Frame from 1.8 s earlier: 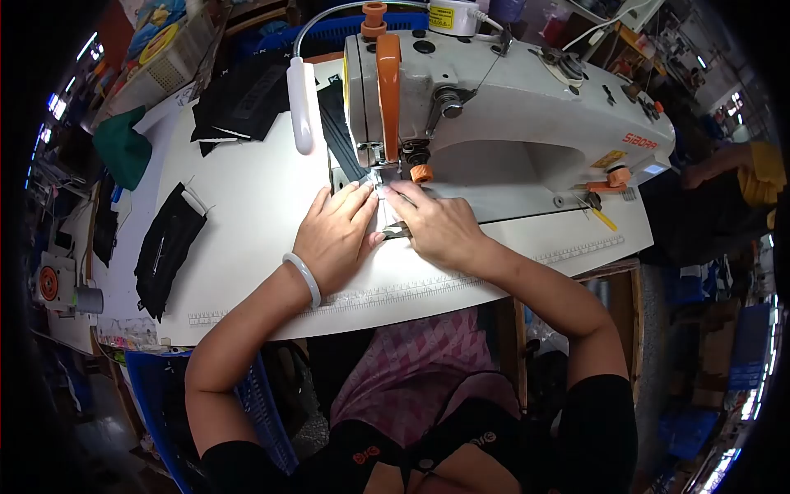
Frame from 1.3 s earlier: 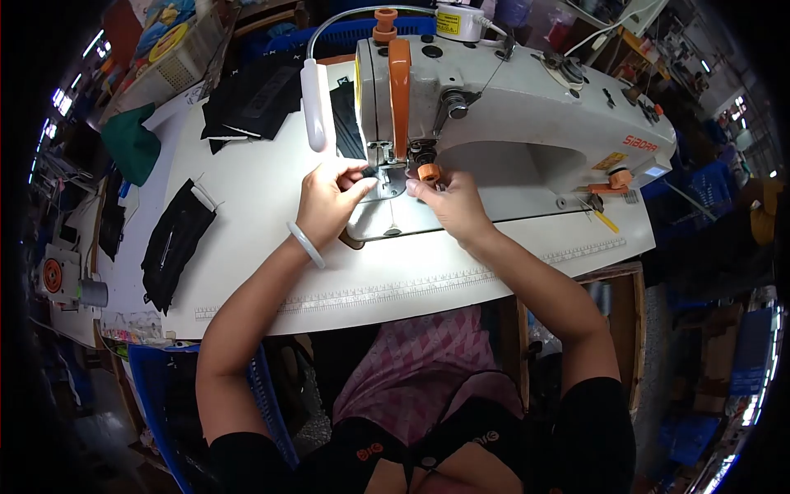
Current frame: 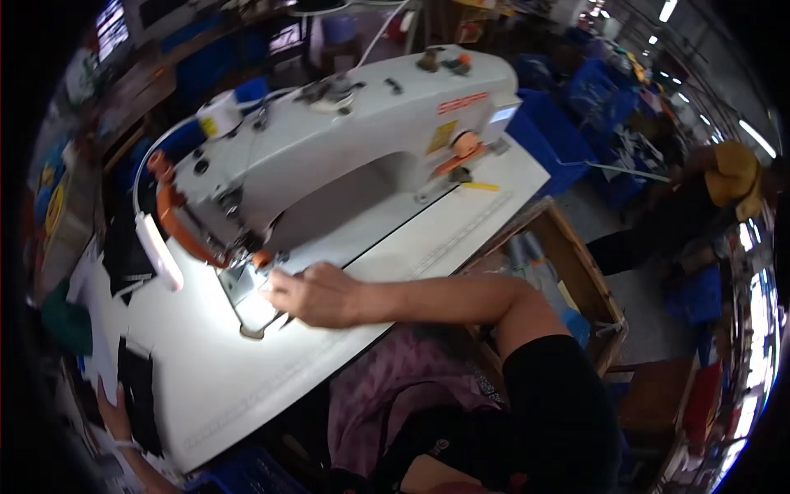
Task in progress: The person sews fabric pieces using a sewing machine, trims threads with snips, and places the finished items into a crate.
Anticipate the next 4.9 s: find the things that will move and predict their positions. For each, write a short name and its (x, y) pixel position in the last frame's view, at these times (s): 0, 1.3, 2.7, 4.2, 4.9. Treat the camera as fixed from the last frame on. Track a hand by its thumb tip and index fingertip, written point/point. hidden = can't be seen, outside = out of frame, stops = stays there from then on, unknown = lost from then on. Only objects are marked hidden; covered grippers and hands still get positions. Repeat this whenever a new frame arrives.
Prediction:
black zippered fabric panel with glossy logo: (138, 398) (152, 391) (350, 400) (368, 401) (339, 400)
pink-handled thread snips: (285, 317) (244, 349) hidden hidden hidden
left hand: (115, 387)/(98, 373) (125, 393)/(116, 380) (328, 409)/(312, 394) (348, 424)/(349, 417) (295, 387)/(285, 379)
right hand: (288, 302)/(270, 291) (225, 364)/(216, 350) (364, 384)/(339, 376) (381, 399)/(367, 400) (321, 373)/(299, 349)

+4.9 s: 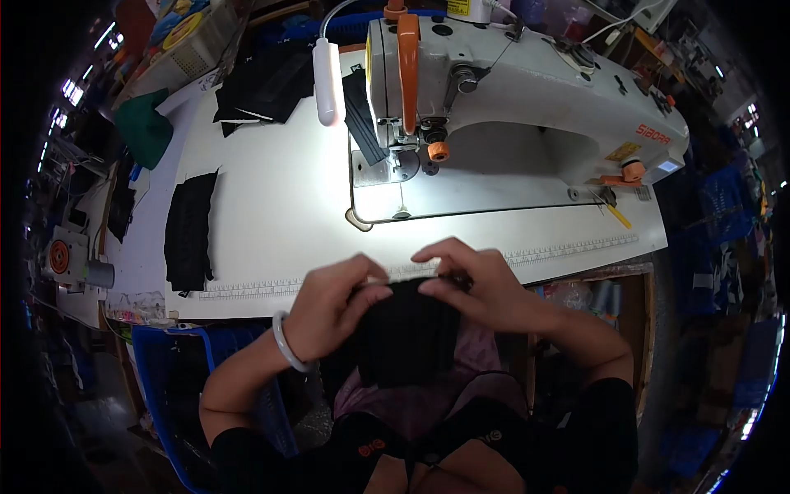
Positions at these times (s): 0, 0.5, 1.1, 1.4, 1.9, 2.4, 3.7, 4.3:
black zippered fabric panel with glossy logo: (405, 331) (387, 256) (386, 251) (384, 244) (383, 239) (378, 219) (375, 211) (375, 211)
black zippered fabric panel: (360, 117) (360, 117) (360, 117) (360, 117) (360, 117) (360, 117) (298, 57) (281, 70)
pink-handled thread snips: hidden (429, 222) (433, 217) (429, 209) (430, 213) hidden hidden (473, 165)
left hand: (386, 292)/(381, 280) (371, 208)/(355, 189) (396, 238)/(404, 196) (392, 230)/(399, 189) (390, 224)/(397, 187) (383, 186)/(376, 175) (270, 59)/(267, 51) unknown
right hand: (424, 293)/(418, 257) (413, 221)/(406, 199) (436, 199)/(424, 190) (434, 193)/(426, 190) (431, 200)/(417, 194) (442, 178)/(448, 159) (471, 142)/(473, 134) (481, 170)/(463, 152)

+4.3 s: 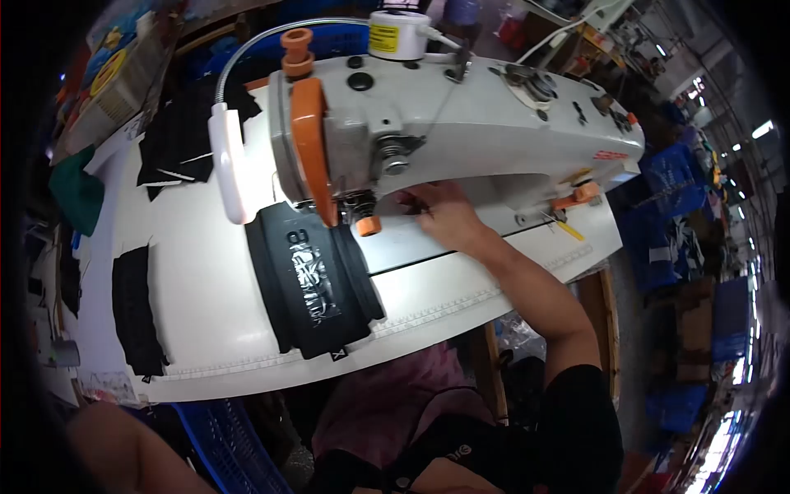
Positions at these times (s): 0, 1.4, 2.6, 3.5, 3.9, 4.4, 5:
black zippered fabric panel with glossy logo: (312, 279) (312, 279) (312, 275) (312, 276) (309, 264) (296, 228) (301, 233)
pink-handled thread snips: (411, 206) (411, 209) (370, 274) (406, 338) (399, 333) (386, 290) (388, 296)
right hand: (420, 210)/(399, 193) (415, 215)/(395, 200) (369, 257)/(341, 242) (398, 322)/(379, 321) (391, 316)/(377, 311) (380, 275)/(359, 271) (387, 281)/(358, 274)

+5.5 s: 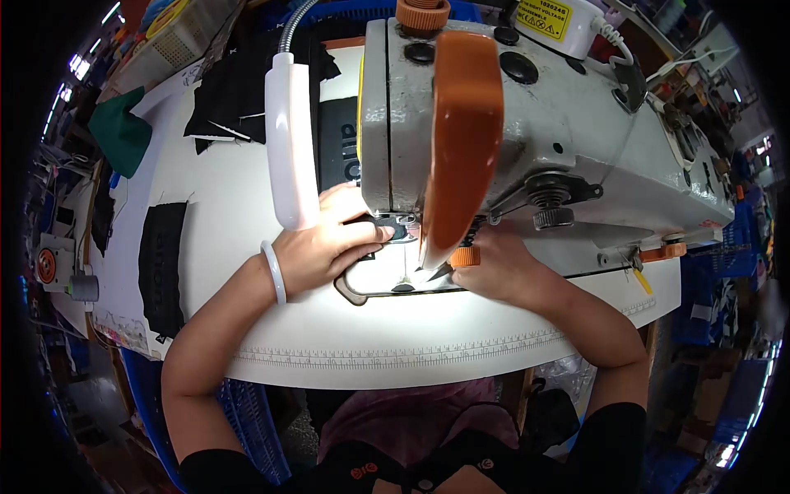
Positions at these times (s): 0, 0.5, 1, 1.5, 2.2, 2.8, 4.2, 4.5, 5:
black zippered fabric panel with glossy logo: (346, 170) (344, 150) (348, 159) (330, 278) (312, 237) (317, 232) (302, 223) stops
pink-handled thread snips: (439, 272) (438, 260) (438, 263) (432, 277) (440, 290) (442, 277) (500, 245) stops
yellow-handled awl: (642, 280) (642, 280) (642, 280) (642, 280) (642, 280) (642, 280) (637, 291) (532, 296) (433, 265)
left hand: (377, 248)/(389, 235) (368, 235)/(380, 223) (375, 174)/(386, 145) (383, 226)/(356, 213) (380, 277)/(388, 259) (368, 267)/(378, 252) (376, 249)/(375, 231) (381, 251)/(385, 233) (380, 256)/(390, 238)
right hand: (453, 260)/(446, 250) (454, 266)/(450, 250) (451, 257)/(433, 232) (438, 258)/(400, 245) (439, 270)/(411, 261) (447, 262)/(422, 246) (644, 303)/(643, 297) (544, 311)/(539, 295) (455, 288)/(454, 282)

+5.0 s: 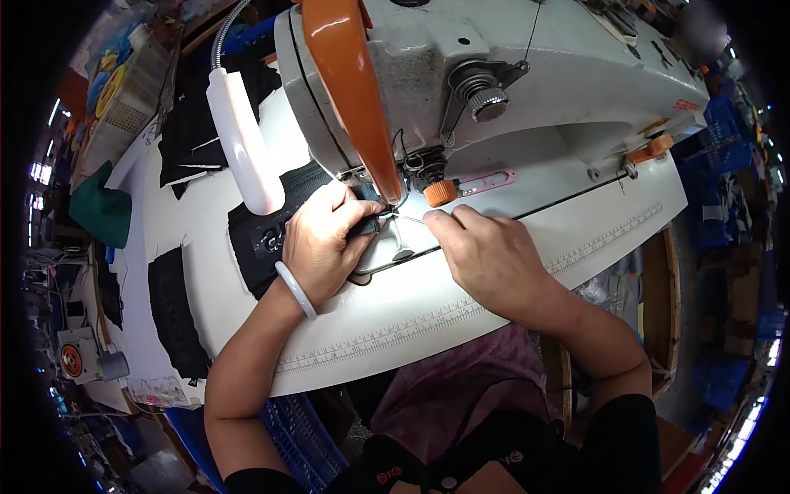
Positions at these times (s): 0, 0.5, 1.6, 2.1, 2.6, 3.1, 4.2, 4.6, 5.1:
black zippered fabric panel with glossy logo: (284, 228) (286, 225) (287, 228) (284, 227) (301, 229) (301, 220) (300, 228) (301, 224) (302, 222)
pink-handled thread snips: (481, 184) (481, 184) (481, 184) (481, 184) (481, 184) (481, 184) (481, 184) (457, 189) (441, 239)
yellow-handled awl: (422, 222) (416, 223) (417, 217) (414, 217) (588, 200) (644, 180) (626, 174) (642, 186) (642, 186)
left hand: (370, 231)/(373, 210) (370, 228)/(372, 205) (372, 217)/(374, 201) (362, 227)/(370, 204) (365, 245)/(379, 225) (358, 234)/(367, 224) (360, 242)/(377, 219) (361, 240)/(367, 225) (360, 237)/(371, 220)
right hand: (451, 239)/(448, 233) (429, 231)/(433, 226) (431, 225)/(432, 225) (419, 220)/(417, 219) (596, 204)/(594, 198) (649, 186)/(646, 182) (631, 181)/(630, 172) (465, 201)/(455, 181) (432, 232)/(413, 216)

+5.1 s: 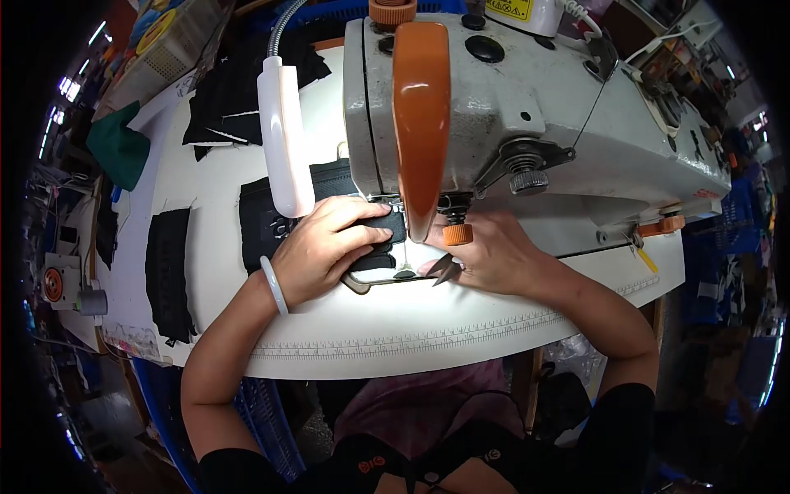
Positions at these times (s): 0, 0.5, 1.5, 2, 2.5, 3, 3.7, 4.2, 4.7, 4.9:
black zippered fabric panel with glossy logo: (317, 220) (317, 220) (312, 194) (369, 289) (376, 291) (379, 294) (380, 278) (377, 274) (374, 250) (365, 232)
pink-handled thread snips: (446, 268) (437, 268) hidden hidden hidden hidden hidden (438, 299) (441, 293) (436, 279)
left hand: (370, 248)/(384, 235) (362, 255)/(386, 241) (360, 223)/(368, 214) (378, 260)/(391, 233) (386, 269)/(398, 237) (390, 275)/(398, 242) (385, 253)/(391, 230) (393, 300)/(402, 262) (392, 285)/(397, 244) (384, 260)/(390, 227)
right hand: (438, 259)/(425, 240) (444, 251)/(439, 248) (456, 240)/(449, 228) (449, 224)/(460, 226) (448, 222)/(450, 220) (446, 235)/(431, 220) (449, 232)/(446, 226) (445, 278)/(423, 261) (443, 268)/(426, 260) (445, 256)/(419, 245)

